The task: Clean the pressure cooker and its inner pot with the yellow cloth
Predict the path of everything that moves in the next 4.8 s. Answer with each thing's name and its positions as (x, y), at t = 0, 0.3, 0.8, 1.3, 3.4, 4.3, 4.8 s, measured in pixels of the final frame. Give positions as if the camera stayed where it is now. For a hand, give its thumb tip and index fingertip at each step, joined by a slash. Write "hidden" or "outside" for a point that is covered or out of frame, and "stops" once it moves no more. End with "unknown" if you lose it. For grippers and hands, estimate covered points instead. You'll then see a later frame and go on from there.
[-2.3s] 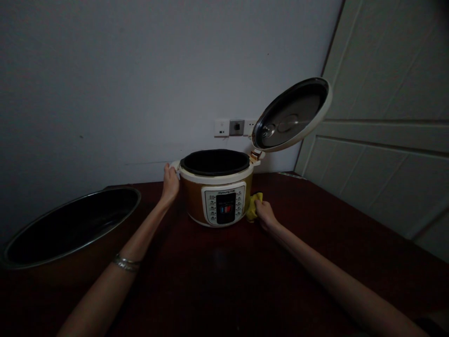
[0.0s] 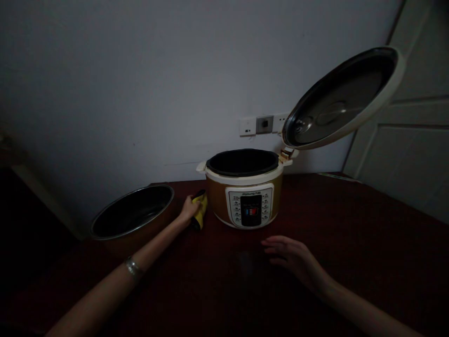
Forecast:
yellow cloth: (200, 209) (210, 217) (230, 244) (264, 261) (256, 236) (311, 210) (288, 187)
left hand: (202, 202)/(199, 197) (211, 207)/(213, 207) (225, 229)/(226, 223) (264, 246)/(269, 241) (248, 234)/(249, 236) (298, 220)/(302, 225) (210, 145)/(213, 155)

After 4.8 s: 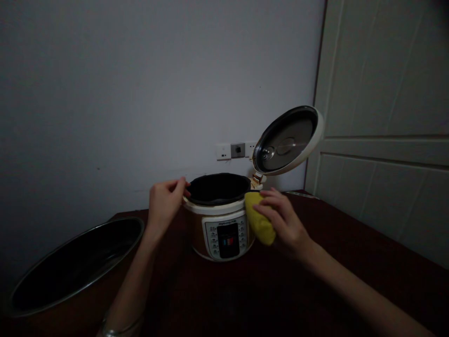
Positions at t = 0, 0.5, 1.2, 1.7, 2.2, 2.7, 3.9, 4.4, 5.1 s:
yellow cloth: (258, 217) (223, 261) (241, 239) (247, 274) (203, 235) (202, 257) hidden hidden hidden
pressure cooker lid: (288, 141) (288, 141) (288, 141) (288, 141) (288, 141) (288, 141) (285, 141) (282, 140) (241, 144)
left hand: (186, 178)/(189, 186) (173, 184)/(176, 193) (174, 193)/(176, 201) (173, 194)/(176, 200) (174, 193)/(176, 201) (173, 193)/(175, 200) (174, 190)/(178, 196) stops
right hand: (261, 220)/(252, 210) (231, 271)/(217, 267) (255, 244)/(241, 236) (261, 282)/(243, 271) (205, 237)/(197, 230) (204, 260)/(197, 253) (303, 149)/(298, 151) (296, 136)/(285, 140) (243, 126)/(242, 129)

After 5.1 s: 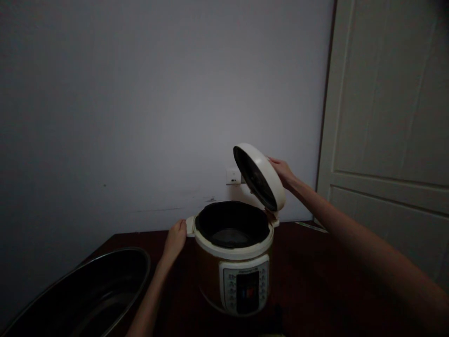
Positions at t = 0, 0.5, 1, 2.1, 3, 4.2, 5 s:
yellow cloth: hidden outside outside outside (288, 311) (268, 205) (274, 209)
pressure cooker lid: (260, 177) (235, 206) (233, 214) (233, 222) stops
left hand: (185, 221)/(190, 226) (185, 221)/(189, 226) (185, 221)/(189, 226) (185, 220)/(188, 228) (182, 221)/(182, 220) (195, 210)/(197, 218) (195, 211)/(198, 218)
right hand: (263, 160)/(260, 161) (227, 184)/(226, 178) (222, 195)/(221, 187) (231, 205)/(227, 188) (288, 314)/(280, 307) (269, 200)/(267, 205) (274, 202)/(273, 207)

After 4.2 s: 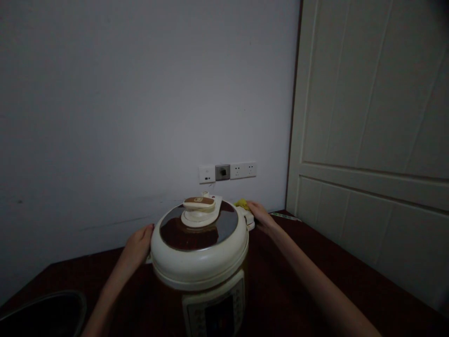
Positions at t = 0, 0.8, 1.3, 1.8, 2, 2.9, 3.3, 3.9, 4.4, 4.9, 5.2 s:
yellow cloth: (243, 206) (248, 210) (254, 216) (257, 230) (260, 225) (232, 203) (235, 226) (222, 200) (231, 264) (243, 240) (238, 253)
left hand: (155, 225)/(159, 233) (155, 226)/(160, 233) (155, 226)/(161, 233) (154, 227)/(161, 235) (154, 228)/(160, 235) (154, 227)/(160, 237) (154, 228)/(161, 237) (153, 228)/(161, 236) (153, 229)/(160, 237) (153, 227)/(159, 234) (139, 227)/(139, 218)
right hand: (243, 201)/(241, 206) (248, 204)/(248, 208) (251, 221)/(251, 216) (254, 229)/(251, 224) (256, 225)/(255, 223) (233, 200)/(230, 202) (235, 235)/(227, 218) (222, 197)/(221, 205) (225, 291)/(229, 251) (238, 263)/(247, 229) (245, 261)/(246, 230)

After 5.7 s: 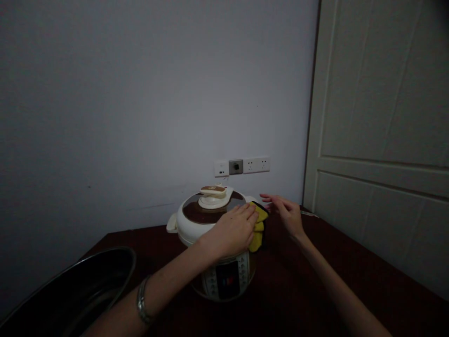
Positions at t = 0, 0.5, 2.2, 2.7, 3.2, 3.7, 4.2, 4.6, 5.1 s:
yellow cloth: (257, 226) (259, 227) hidden (186, 204) (210, 227) (200, 204) (202, 195) (204, 190) (193, 196)
left hand: (256, 230)/(262, 214) (262, 251)/(265, 229) unknown
right hand: (272, 198)/(263, 202) (270, 202)/(264, 204) (255, 205)/(255, 198) stops

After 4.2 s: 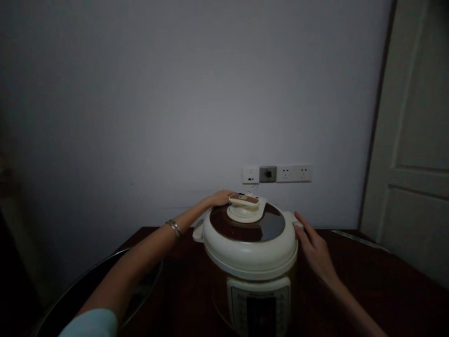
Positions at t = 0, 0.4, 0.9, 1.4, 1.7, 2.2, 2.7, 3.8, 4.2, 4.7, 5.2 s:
yellow cloth: (230, 203) (231, 196) (220, 202) (229, 231) (216, 206) (227, 219) (273, 253) (271, 200) (266, 209) (265, 203) (267, 199)
left hand: (236, 200)/(238, 202) (233, 200)/(236, 203) (217, 206)/(219, 199) (226, 243)/(237, 225) (215, 213)/(222, 206) (232, 234)/(235, 219) (275, 277)/(282, 258) (209, 209)/(212, 205) (210, 208)/(215, 206) (211, 211)/(215, 206) (210, 212)/(215, 206)
right hand: (296, 226)/(295, 214) (296, 226)/(295, 213) (296, 226)/(295, 214) (296, 227)/(296, 215) (296, 226)/(296, 214) (296, 226)/(294, 214) (311, 222)/(302, 213) (263, 196)/(265, 205) (267, 214)/(260, 207) (262, 205)/(257, 199) (265, 198)/(262, 201)

